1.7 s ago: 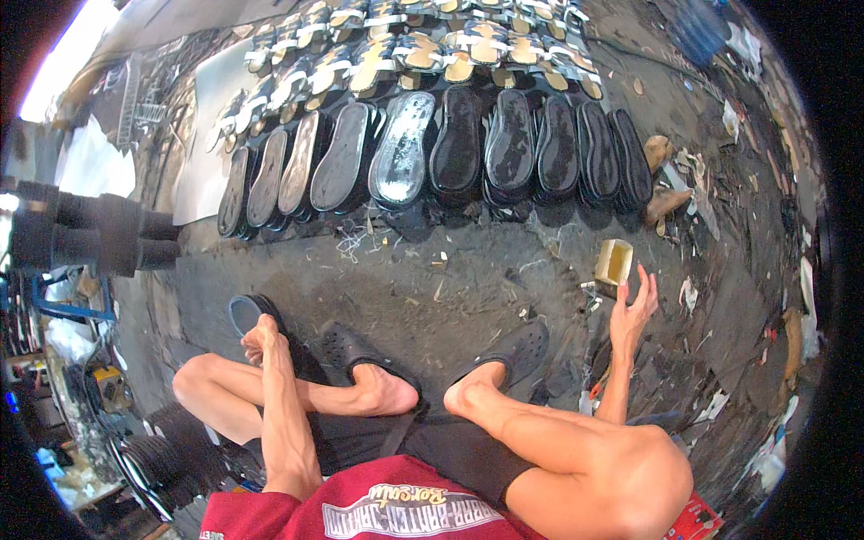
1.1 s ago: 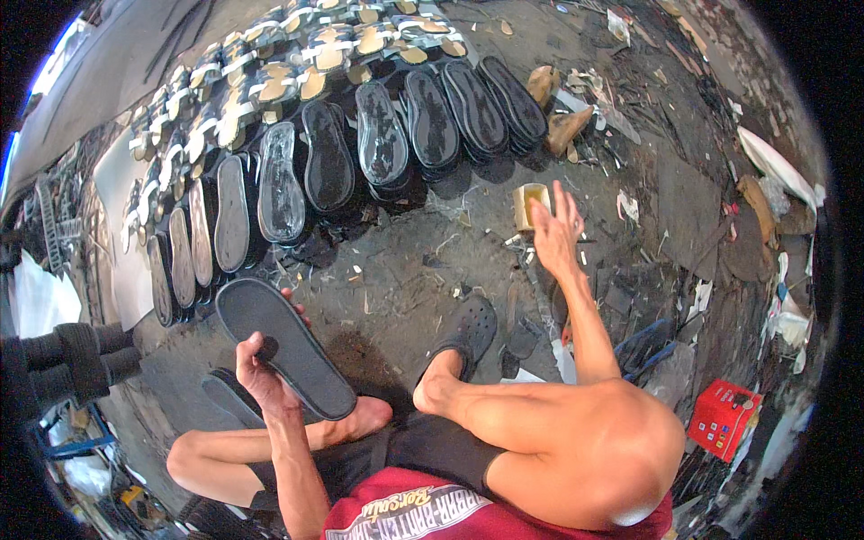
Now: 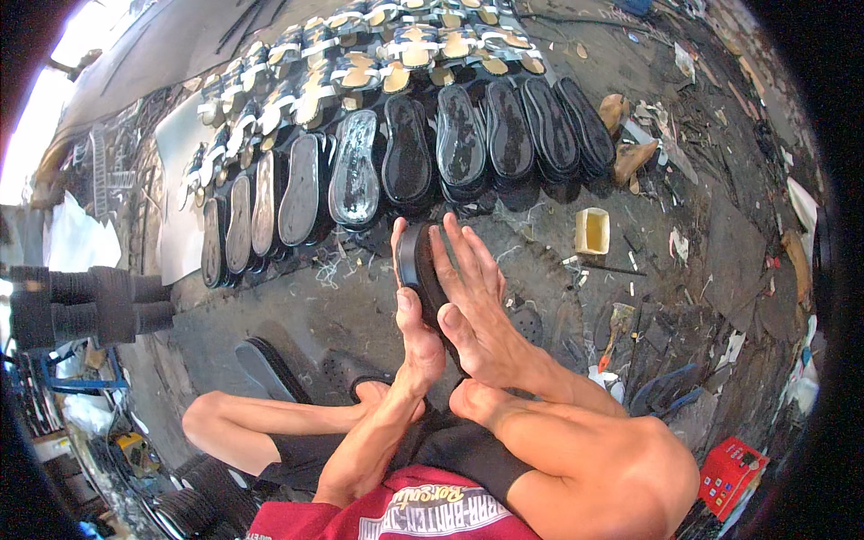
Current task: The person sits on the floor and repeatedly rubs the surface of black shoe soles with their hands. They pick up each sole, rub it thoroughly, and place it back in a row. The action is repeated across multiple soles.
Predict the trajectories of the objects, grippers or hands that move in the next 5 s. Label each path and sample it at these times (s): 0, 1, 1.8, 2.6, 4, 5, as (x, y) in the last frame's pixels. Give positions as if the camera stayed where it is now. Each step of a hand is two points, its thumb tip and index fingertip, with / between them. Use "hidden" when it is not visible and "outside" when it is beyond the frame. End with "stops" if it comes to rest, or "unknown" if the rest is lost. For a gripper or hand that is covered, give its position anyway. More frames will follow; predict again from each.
black shoe sole: (432, 290) (440, 332) (418, 334) (393, 289) (427, 265) (427, 277)
left hand: (399, 289)/(400, 225) (392, 255)/(444, 251) (393, 246)/(451, 251) (336, 233)/(411, 225) (390, 262)/(427, 248) (394, 261)/(431, 247)
right hand: (432, 317)/(435, 233) (443, 287)/(426, 236) (445, 314)/(415, 273) (524, 305)/(492, 246) (443, 365)/(426, 300) (433, 350)/(406, 306)

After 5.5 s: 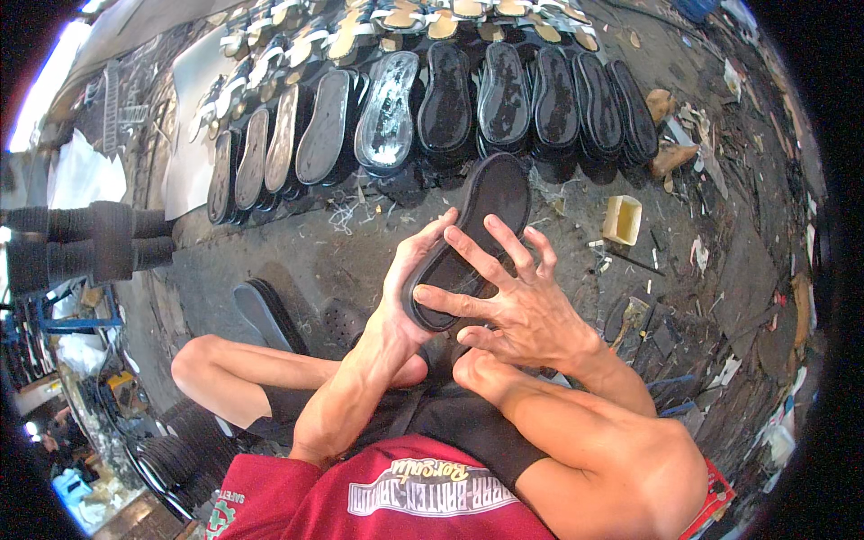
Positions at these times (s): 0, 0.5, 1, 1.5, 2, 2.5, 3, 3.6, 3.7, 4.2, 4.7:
black shoe sole: (470, 243) (476, 277) (458, 273) (464, 288) (441, 305) (429, 314) (414, 260) (411, 264) (413, 271) (454, 259) (446, 265)
left hand: (444, 238)/(475, 214) (449, 232)/(479, 232) (384, 223)/(417, 173) (410, 214)/(449, 174) (408, 205)/(460, 195) (399, 202)/(445, 205) (374, 189)/(430, 176) (375, 245)/(432, 240) (376, 253)/(432, 246) (402, 240)/(462, 229) (402, 240)/(455, 232)
right hand: (450, 339)/(421, 298) (475, 323)/(449, 275) (448, 288)/(450, 203) (449, 271)/(441, 198) (459, 267)/(439, 202) (460, 283)/(435, 224) (587, 254)/(564, 186) (639, 235)/(632, 220) (645, 243)/(639, 227) (528, 273)/(473, 225) (480, 247)/(468, 191)

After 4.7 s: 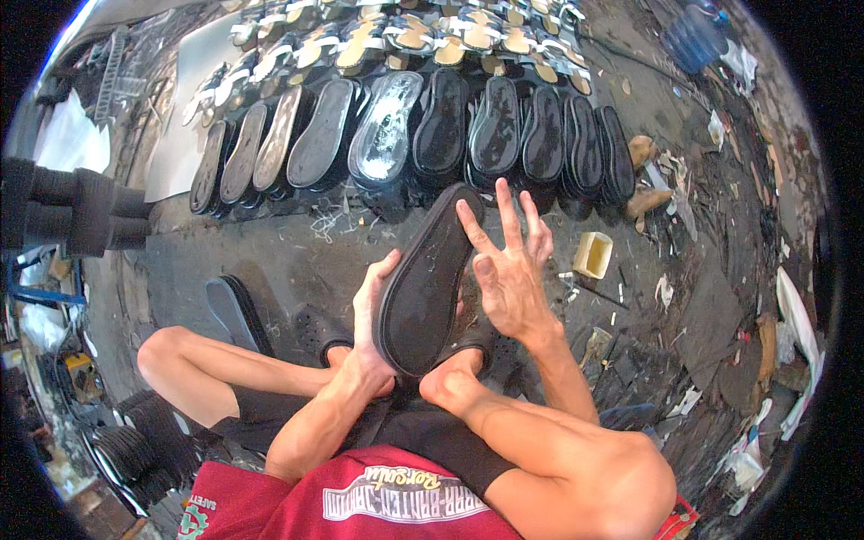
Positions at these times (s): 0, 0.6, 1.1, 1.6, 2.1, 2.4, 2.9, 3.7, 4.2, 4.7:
black shoe sole: (428, 281) (426, 282) (421, 280) (431, 293) (425, 285) (405, 275) (302, 176) (322, 128) stops
black shoe sole: (231, 315) (231, 315) (231, 315) (231, 315) (231, 315) (231, 315) (231, 315) (231, 315) (231, 315) (248, 306)
left hand: (389, 252)/(440, 250) (390, 248)/(438, 248) (382, 250)/(421, 246) (392, 254)/(424, 247) (382, 239)/(431, 241) (367, 243)/(407, 247) (271, 165)/(310, 153) (151, 201)/(156, 186) (197, 345)/(205, 335) (259, 312)/(244, 314)
right hand: (464, 266)/(457, 213) (434, 299)/(421, 250) (418, 324)/(397, 279) (419, 350)/(390, 315) (443, 341)/(417, 303) (426, 315)/(410, 271) (492, 264)/(487, 230) (482, 302)/(491, 271) (493, 281)/(502, 252) (502, 282)/(515, 257)

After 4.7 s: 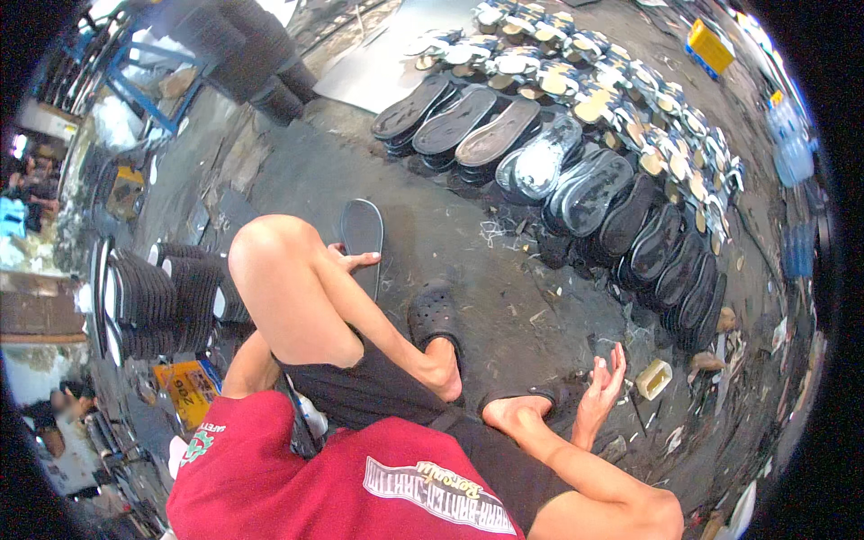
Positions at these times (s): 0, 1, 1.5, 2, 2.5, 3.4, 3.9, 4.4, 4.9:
black shoe sole: (360, 246) (539, 311) (551, 292) (568, 324) (628, 365) (622, 357) (617, 362) (606, 361) (598, 358)
small stack of black soles: (366, 251) (585, 339) (617, 323) stops
left hand: (365, 257)/(342, 248) (525, 308)/(533, 273) (531, 312)/(529, 261) (554, 267)/(574, 288) (634, 308)/(639, 313) (628, 318)/(629, 315) (632, 309)/(631, 326) (631, 302)/(631, 326) (624, 297)/(626, 333)
right hand: (599, 360)/(613, 347) (644, 378)/(652, 374) (661, 395)/(650, 381) (660, 408)/(642, 390) (668, 372)/(676, 324) (630, 347)/(659, 312) (631, 343)/(654, 307) (627, 346)/(642, 310) (619, 356)/(628, 317)

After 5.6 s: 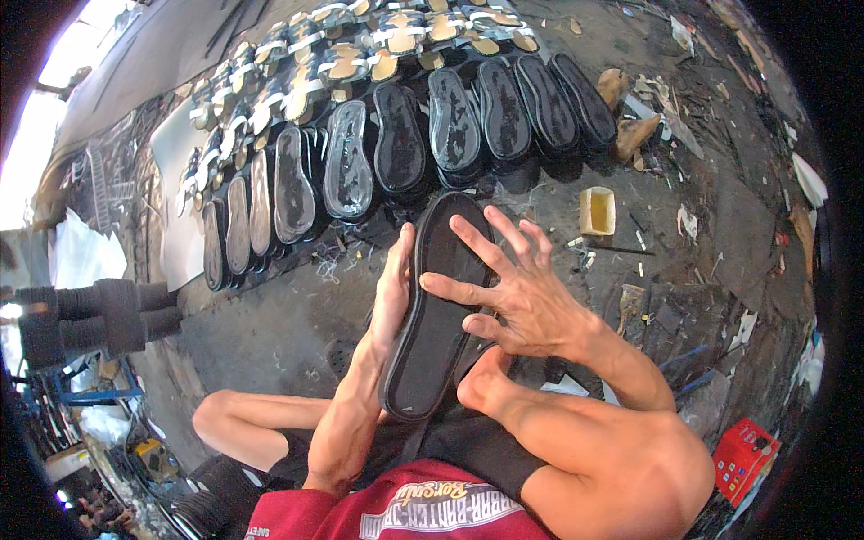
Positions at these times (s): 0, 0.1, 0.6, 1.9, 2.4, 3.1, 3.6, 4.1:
black shoe sole: (435, 306) (435, 301) (407, 271) (454, 263) (440, 262) (443, 261) (453, 272) (451, 291)
left hand: (399, 223)/(457, 221) (394, 222)/(454, 219) (355, 225)/(428, 210) (405, 248)/(450, 232) (404, 244)/(442, 233) (411, 235)/(451, 229) (433, 248)/(466, 230) (368, 257)/(437, 229)
right hand: (459, 326)/(427, 285) (456, 330)/(424, 290) (558, 278)/(525, 223) (467, 340)/(456, 272) (456, 309)/(435, 255) (446, 345)/(418, 301) (452, 362)/(418, 332) (460, 338)/(442, 258)

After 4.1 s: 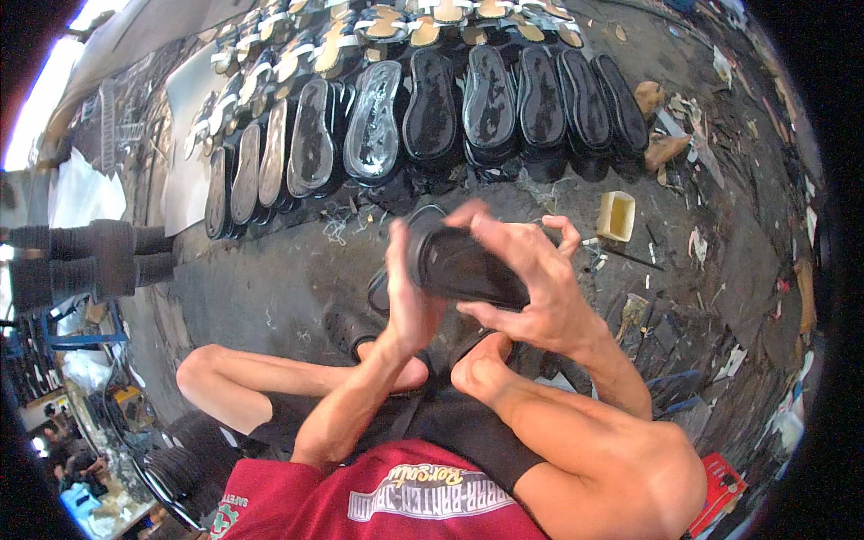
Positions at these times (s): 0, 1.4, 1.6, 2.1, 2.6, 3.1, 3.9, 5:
black shoe sole: (473, 269) (456, 306) (442, 310) (434, 314) (419, 267) (415, 268) (467, 266) (460, 270)
left hand: (391, 219)/(464, 202) (417, 200)/(470, 199) (423, 199)/(474, 207) (423, 200)/(468, 208) (388, 179)/(450, 178) (374, 244)/(428, 235) (410, 248)/(460, 237) (418, 242)/(466, 237)
right hand: (473, 319)/(472, 231) (459, 268)/(447, 205) (468, 267)/(449, 208) (466, 297)/(440, 241) (588, 249)/(568, 181) (621, 228)/(620, 212) (491, 286)/(489, 214) (467, 296)/(453, 246)

